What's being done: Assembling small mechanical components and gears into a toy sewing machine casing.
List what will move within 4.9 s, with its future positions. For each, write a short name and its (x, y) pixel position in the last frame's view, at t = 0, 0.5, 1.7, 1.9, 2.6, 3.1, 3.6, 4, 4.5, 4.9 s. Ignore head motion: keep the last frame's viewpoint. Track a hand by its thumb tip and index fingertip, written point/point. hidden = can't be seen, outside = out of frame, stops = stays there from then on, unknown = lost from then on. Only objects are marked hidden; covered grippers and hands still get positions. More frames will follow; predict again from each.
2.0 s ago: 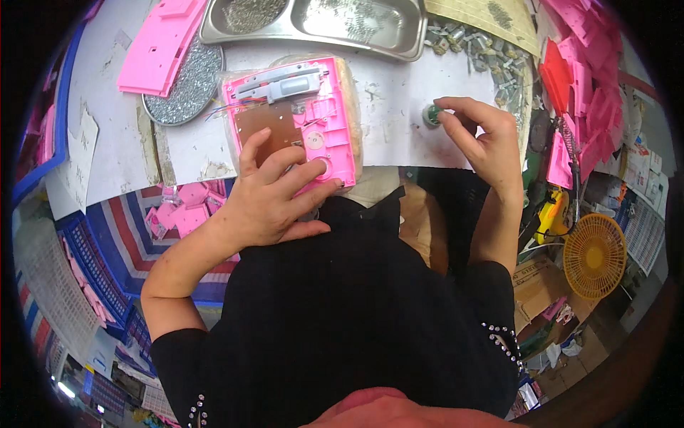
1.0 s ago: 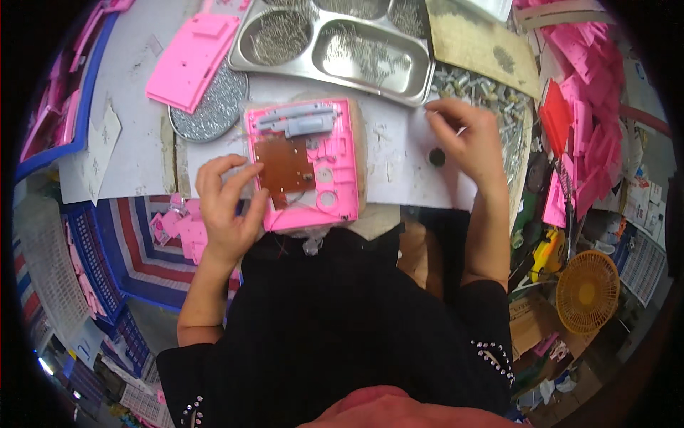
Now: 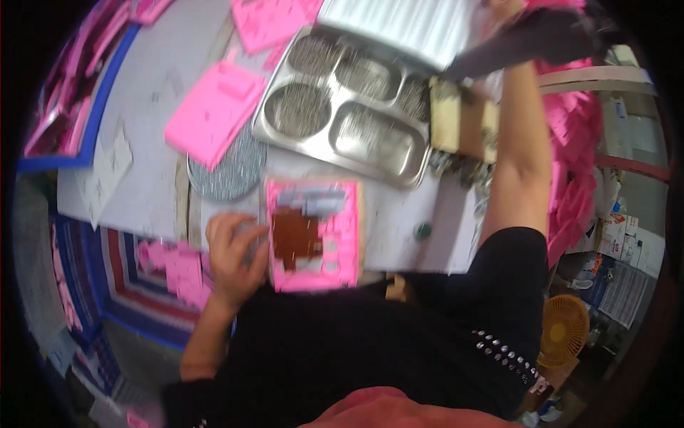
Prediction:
small round black speaker: (425, 104) (332, 265) stops
gray plastic button with stem: hidden hidden (412, 211) (409, 224) (445, 203) stops
left hand: (262, 245)/(260, 229) (254, 255)/(256, 243) (380, 231)/(366, 218) (407, 225)/(386, 221) (345, 162)/(339, 155) (337, 184)/(340, 177) (338, 189)/(335, 183) (338, 201)/(334, 195) (305, 197)/(303, 192) (307, 216)/(305, 210)
right hand: outside (344, 266)/(342, 259) (420, 221)/(426, 206) (411, 232)/(420, 215) (440, 218)/(454, 192) (525, 376)/(527, 373) (469, 379)/(470, 377) (503, 374)/(518, 375) (478, 358)/(479, 353) (476, 353)/(481, 347)

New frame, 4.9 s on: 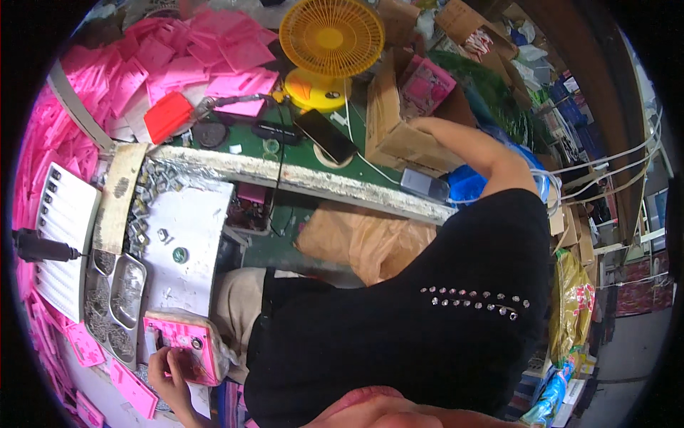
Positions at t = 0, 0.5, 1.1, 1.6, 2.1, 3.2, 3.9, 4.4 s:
handful of white plastic buttons: hidden hidden hidden hidden hidden (472, 59) (143, 217) (132, 235)
left hand: (168, 352)/(168, 350) (169, 353)/(169, 351) (160, 358)/(161, 356) (145, 361)/(145, 355) (144, 348)/(144, 342) (142, 370)/(140, 366) (178, 412)/(178, 410) (169, 398)/(168, 396)
right hand: (390, 137)/(391, 127) (394, 138)/(392, 129) (400, 141)/(397, 133) (397, 141)/(393, 133) (390, 132)/(387, 123) (468, 45)/(464, 44) (168, 203)/(149, 197) (164, 212)/(142, 210)

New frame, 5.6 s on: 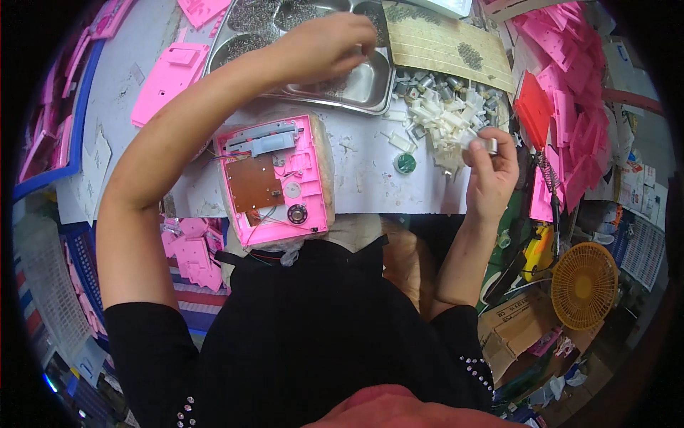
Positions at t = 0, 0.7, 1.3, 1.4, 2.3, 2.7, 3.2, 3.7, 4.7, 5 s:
white plastic button with stem: (486, 144) (358, 98) (371, 93) (373, 93) (368, 107) (373, 88) (377, 97) hidden hidden hidden
tangled clump of small springs: hidden (337, 61) (355, 63) (354, 65) (356, 63) (359, 59) (365, 61) (367, 61) (376, 58) (366, 67)
left hand: (363, 58)/(366, 50) (343, 72)/(348, 41) (349, 72)/(350, 75) (352, 73)/(353, 76) (354, 56)/(359, 64) (353, 54)/(354, 63) (365, 61)/(348, 79) (357, 56)/(347, 79) (359, 52)/(361, 60) (361, 75)/(359, 66)
right hand: (470, 144)/(476, 130) (344, 64)/(344, 74) (358, 64)/(364, 68) (362, 60)/(364, 73) (363, 68)/(355, 91) (374, 56)/(363, 73) (371, 61)/(365, 83) (374, 78)/(376, 67) (373, 71)/(380, 64) (384, 66)/(380, 84)

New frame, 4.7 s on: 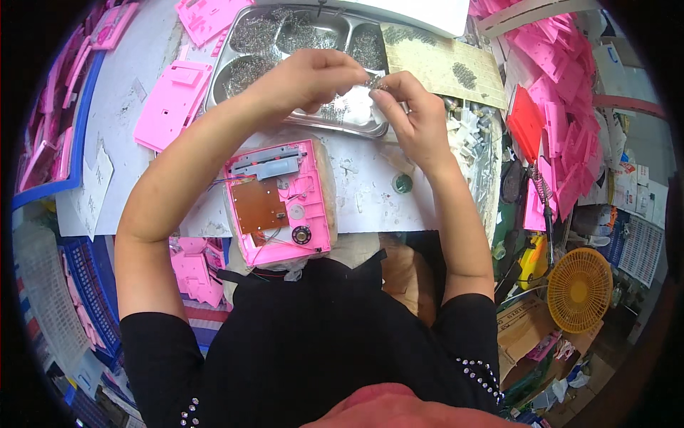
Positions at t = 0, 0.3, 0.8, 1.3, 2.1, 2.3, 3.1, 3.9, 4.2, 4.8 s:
white plastic button with stem: hidden hidden (373, 138) (382, 125) (379, 124) (378, 123) (375, 125) (368, 121) (374, 119) (389, 113)
tangled clump of small springs: (374, 83) (366, 93) (355, 111) (369, 94) (361, 105) (368, 99) (365, 98) (341, 95) (344, 101) (373, 90)
left hand: (358, 78)/(360, 85) (360, 101)/(359, 92) (353, 106)/(343, 123) (363, 102)/(352, 106) (356, 99)/(341, 111) (364, 107)/(358, 104) (362, 108)/(352, 107) (347, 49)/(371, 91) (352, 55)/(371, 94) (366, 90)/(372, 98)
right hand: (371, 97)/(378, 89) (383, 93)/(378, 109) (367, 107)/(368, 96) (376, 88)/(372, 114) (366, 103)/(372, 96) (373, 90)/(370, 112) (368, 98)/(362, 101) (349, 109)/(355, 87) (342, 105)/(344, 85) (381, 86)/(369, 75)

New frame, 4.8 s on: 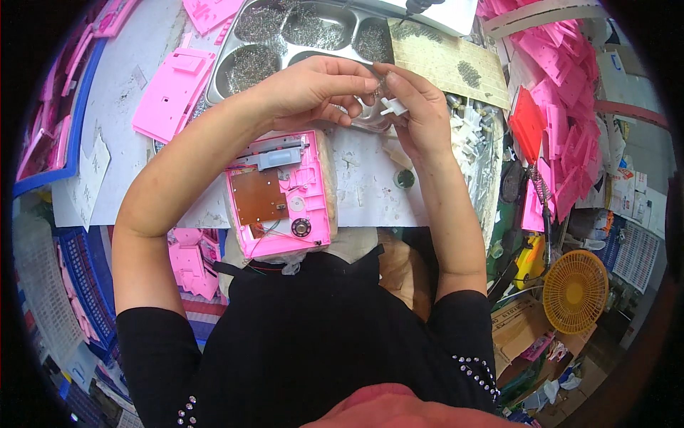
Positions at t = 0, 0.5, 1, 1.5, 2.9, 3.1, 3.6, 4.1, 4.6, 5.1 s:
white plastic button with stem: (394, 107) (386, 118) (389, 133) hidden hidden hidden hidden hidden hidden hidden
tangled clump of small springs: (379, 83) (374, 93) (369, 89) (347, 106) (365, 111) (361, 95) (363, 94) (366, 92) (360, 85) (358, 94)
left hand: (373, 83)/(378, 92) (367, 100)/(360, 106) (365, 87)/(368, 88) (356, 110)/(371, 81) (364, 111)/(355, 124) (362, 99)/(357, 112) (363, 95)/(352, 111) (362, 90)/(361, 104) (352, 88)/(347, 85) (355, 91)/(344, 100)
right hand: (388, 80)/(376, 69) (379, 90)/(373, 100) (375, 99)/(366, 96) (358, 97)/(365, 115) (373, 98)/(369, 110) (373, 94)/(368, 113) (372, 89)/(372, 111) (375, 100)/(376, 95) (374, 80)/(369, 89) (364, 99)/(365, 99)

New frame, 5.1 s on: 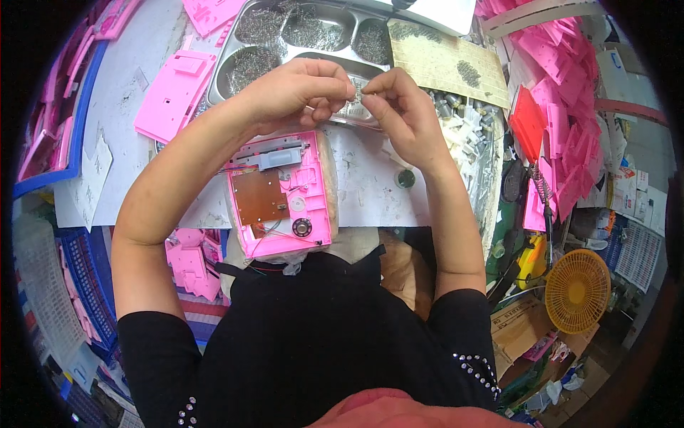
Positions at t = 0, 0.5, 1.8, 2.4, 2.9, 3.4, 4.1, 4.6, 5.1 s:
white plastic button with stem: hidden hidden hidden hidden (343, 184) (286, 195) (316, 205) (304, 204) (309, 202)
tangled clump of small springs: (357, 94) (358, 99) (383, 87) hidden hidden hidden hidden hidden hidden
small metal spring: hidden hidden hidden hidden (330, 192) (271, 201) (288, 207) (286, 205) hidden
left hand: (355, 91)/(344, 100) (359, 99)/(341, 112) (373, 77)/(353, 108) (330, 74)/(333, 83) (311, 191)/(332, 183) (286, 207)/(300, 198) (277, 224)/(282, 213) (281, 224)/(287, 212) (285, 225)/(298, 205)
right hand: (363, 99)/(365, 100) (364, 100)/(365, 118) (384, 102)/(382, 100) (411, 75)/(407, 62) (357, 144)/(353, 114) (317, 224)/(302, 195) (338, 211)/(330, 197) (326, 207)/(314, 196) (414, 142)/(415, 129)

